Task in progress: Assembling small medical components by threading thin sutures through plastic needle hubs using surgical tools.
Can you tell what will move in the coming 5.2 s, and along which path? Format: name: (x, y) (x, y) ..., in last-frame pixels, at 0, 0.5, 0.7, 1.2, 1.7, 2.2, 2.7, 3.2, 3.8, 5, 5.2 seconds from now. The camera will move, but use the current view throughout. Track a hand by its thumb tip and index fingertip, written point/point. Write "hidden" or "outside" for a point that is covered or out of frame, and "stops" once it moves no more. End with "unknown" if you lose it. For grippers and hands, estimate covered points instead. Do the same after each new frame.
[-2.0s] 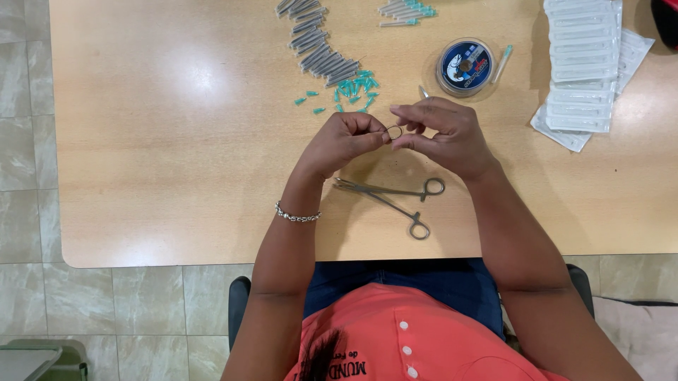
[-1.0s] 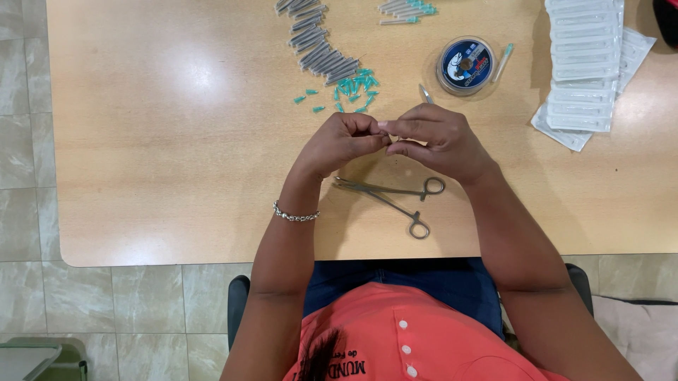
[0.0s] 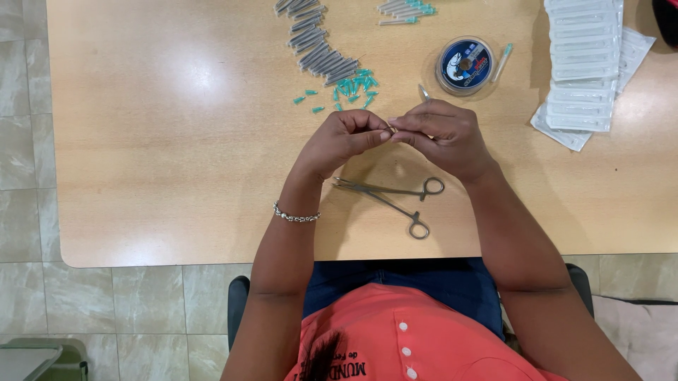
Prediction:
left hand: (392, 135)/(391, 133) (389, 132)/(388, 134) (388, 135)/(388, 135) (392, 135)/(391, 134) (381, 126)/(392, 125) (385, 129)/(392, 126) (385, 129)/(390, 126) (385, 128)/(390, 125) (387, 130)/(390, 127) (387, 128)/(391, 125) (386, 125)/(390, 123)

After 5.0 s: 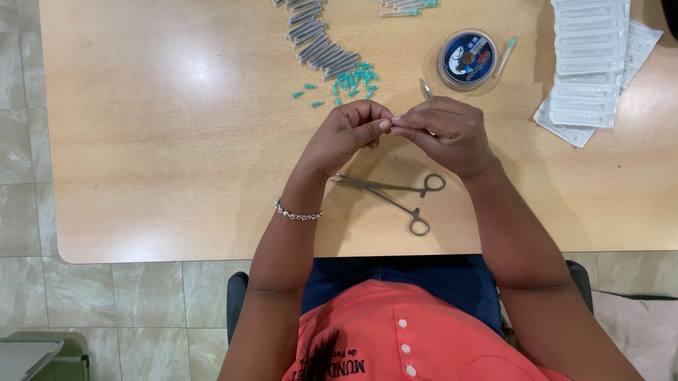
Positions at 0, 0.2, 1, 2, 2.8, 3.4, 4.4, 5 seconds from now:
clear needle cap with black suture thread: (390, 125) (391, 124) (393, 119) (393, 114) (390, 112) (390, 111) (322, 43) outside
left hand: (388, 124)/(392, 120) (387, 120)/(391, 118) (389, 118)/(391, 107) (392, 120)/(385, 108) (392, 118)/(383, 106) (389, 117)/(381, 105) (322, 47)/(325, 39) outside
right hand: (391, 125)/(394, 121) (391, 126)/(393, 118) (395, 119)/(400, 112) (398, 109)/(401, 104) (397, 110)/(397, 106) (396, 111)/(397, 106) (409, 103)/(409, 91) (414, 96)/(410, 90)

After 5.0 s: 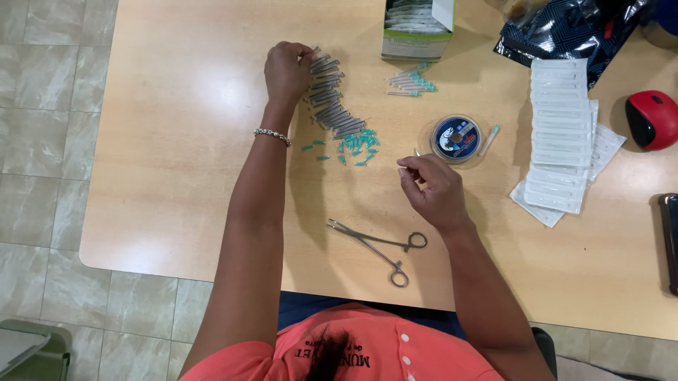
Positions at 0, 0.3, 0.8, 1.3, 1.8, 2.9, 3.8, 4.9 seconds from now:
left hand: (309, 55)/(312, 58) (313, 52)/(319, 61) (346, 60)/(323, 55) (339, 65)/(336, 60) (331, 58)/(334, 63) (273, 67)/(281, 55) (273, 62)/(289, 49) (288, 67)/(303, 54)
right hand: (404, 169)/(401, 164) (407, 166)/(404, 163) (406, 166)/(404, 164) (407, 168)/(403, 165) (405, 167)/(404, 164) (343, 93)/(345, 70) (346, 62)/(343, 52) (340, 95)/(341, 78)

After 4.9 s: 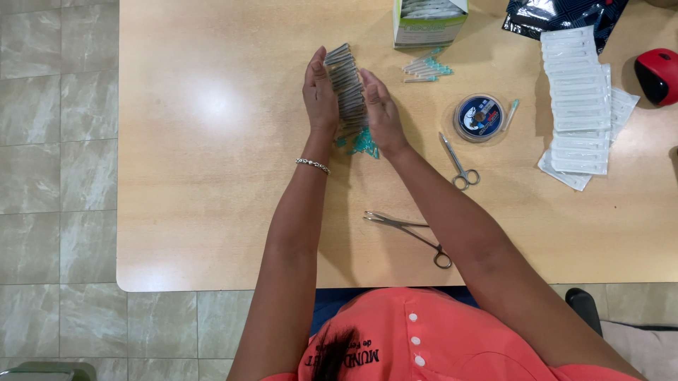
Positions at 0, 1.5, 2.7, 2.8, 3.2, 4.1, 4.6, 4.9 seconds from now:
pile of teal needle hubs: (363, 143) (363, 143) (344, 158) (346, 159) hidden hidden (277, 115) (277, 115)
left hand: (314, 62)/(322, 49) (346, 135)/(345, 129) (318, 142)/(322, 133) (320, 142)/(324, 136) (304, 144)/(310, 140) (247, 122)/(251, 120) (247, 122)/(253, 121) (255, 126)/(262, 128)
right hand: (371, 84)/(364, 68) (372, 129)/(371, 121) (336, 166)/(338, 151) (339, 165)/(344, 146) (312, 170)/(312, 149) (254, 121)/(251, 107) (356, 98)/(345, 83) (418, 100)/(414, 83)

